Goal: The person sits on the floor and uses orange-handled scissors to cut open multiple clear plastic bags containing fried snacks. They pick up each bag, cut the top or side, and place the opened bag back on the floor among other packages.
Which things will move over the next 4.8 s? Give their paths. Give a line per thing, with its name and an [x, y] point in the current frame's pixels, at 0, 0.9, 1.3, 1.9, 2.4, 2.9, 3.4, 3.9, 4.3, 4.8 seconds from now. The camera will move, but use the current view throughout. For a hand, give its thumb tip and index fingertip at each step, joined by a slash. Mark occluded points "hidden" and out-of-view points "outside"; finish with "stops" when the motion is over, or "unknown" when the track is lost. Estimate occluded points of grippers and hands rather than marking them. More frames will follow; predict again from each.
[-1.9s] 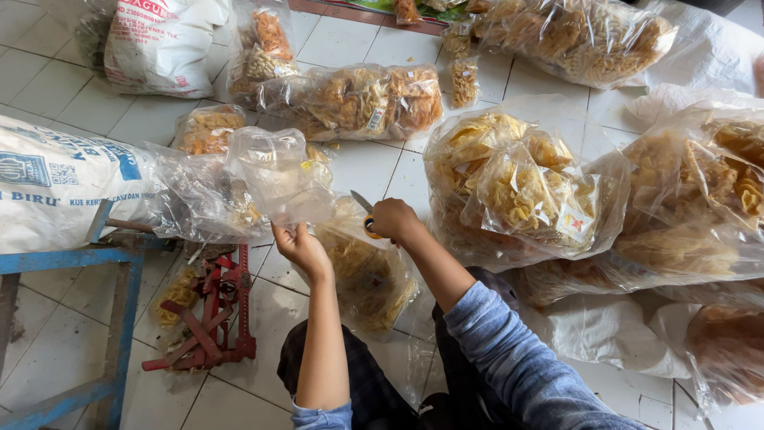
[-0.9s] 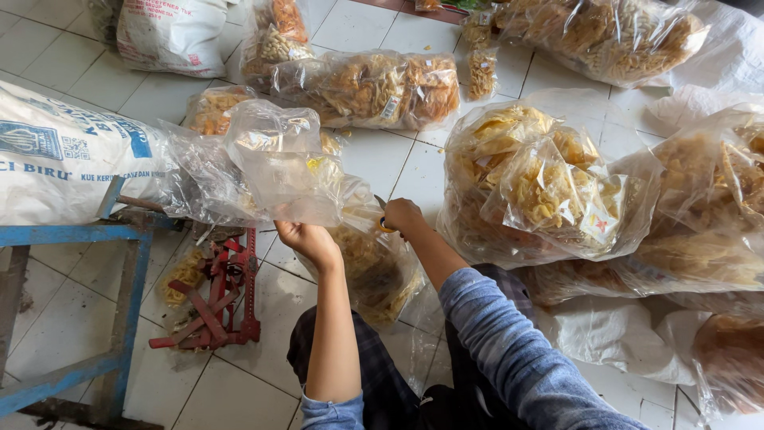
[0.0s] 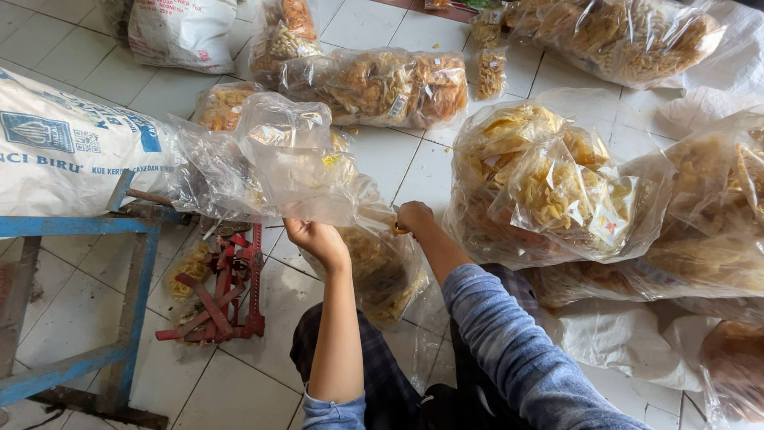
orange-handled scissors: [399, 220] [397, 226] [395, 231] [383, 227] [356, 229] [326, 244] [341, 224] [361, 208] [353, 205] [339, 202]
large clear plastic bag: [298, 170] [268, 205] [233, 238] [139, 230] [73, 223] outside outside [22, 300] [46, 305] [27, 303]
clear pack of yellow fried crackers: [380, 271] [378, 278] [379, 280] [359, 278] [325, 284] [287, 298] [295, 304] [309, 305] stops
left hand: [313, 201]/[312, 202] [300, 218]/[306, 220] [306, 231]/[270, 227] [258, 239]/[257, 234] [176, 233]/[179, 234] [124, 288]/[116, 283] [109, 291]/[86, 279] [12, 397]/[8, 372] [10, 404]/[4, 391] [43, 363]/[54, 384]
right hand: [405, 224]/[411, 229] [403, 230]/[411, 235] [402, 233]/[409, 239] [389, 238]/[395, 237] [361, 241]/[370, 239] [328, 255]/[339, 256] [334, 229]/[347, 244] [358, 208]/[352, 220] [325, 244]/[319, 246] [317, 201]/[309, 201]

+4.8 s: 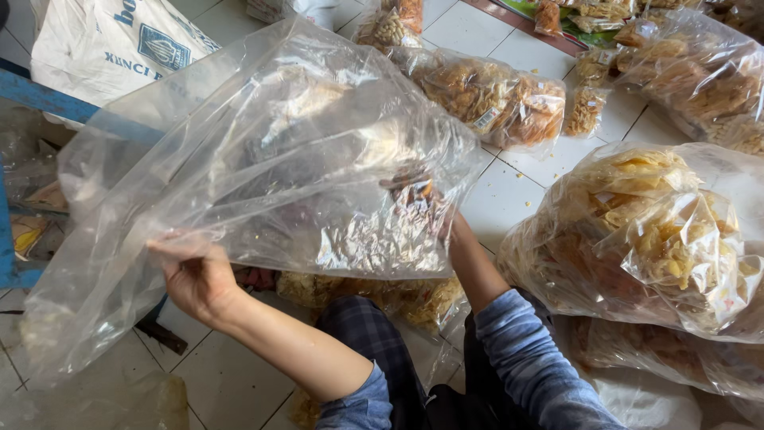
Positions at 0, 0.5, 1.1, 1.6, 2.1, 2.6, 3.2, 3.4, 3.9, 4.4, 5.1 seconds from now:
orange-handled scissors: [424, 185] [512, 124] [496, 129] [441, 139] [453, 148] [451, 153] [442, 157] [442, 156] [440, 158] [458, 152] [464, 153]
large clear plastic bag: [263, 173] [422, 133] [628, 62] [508, 86] [520, 64] stops
left hand: [150, 244]/[155, 266] [250, 192]/[244, 188] [382, 138]/[373, 138] [398, 173]/[388, 180] [430, 156]/[404, 146] [439, 171]/[417, 147] [427, 179]/[415, 147] [423, 181]/[416, 147] [423, 182]/[416, 144] [435, 189]/[405, 158] [444, 202]/[419, 165]
right hand: [404, 178]/[394, 176] [524, 151]/[494, 148] [481, 152]/[467, 153] [423, 177]/[444, 174] [442, 167]/[451, 177] [443, 175]/[452, 184] [441, 182]/[447, 189] [439, 181]/[447, 188] [438, 183]/[445, 188] [449, 174]/[459, 183] [452, 174]/[465, 186]

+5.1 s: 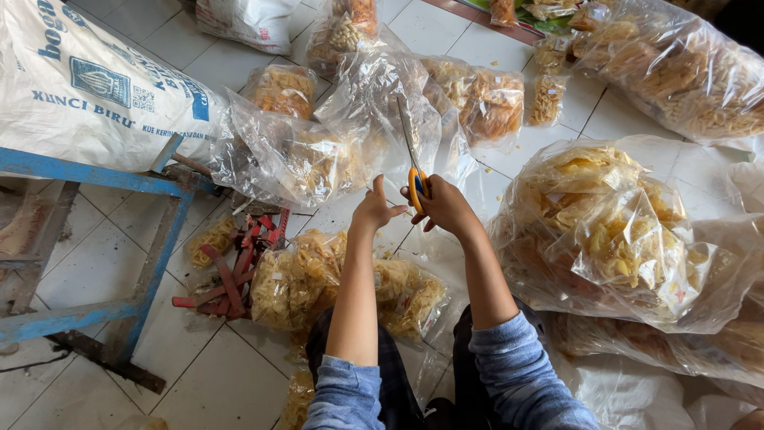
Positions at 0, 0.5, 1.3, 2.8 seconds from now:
orange-handled scissors: [413, 164] [410, 168] [405, 173] [432, 134]
left hand: [406, 210]/[378, 175] [402, 211]/[374, 176] [370, 232]/[347, 215] [352, 253]/[349, 245]
right hand: [403, 187]/[420, 196] [399, 192]/[417, 199] [397, 200]/[414, 205] [418, 157]/[418, 164]

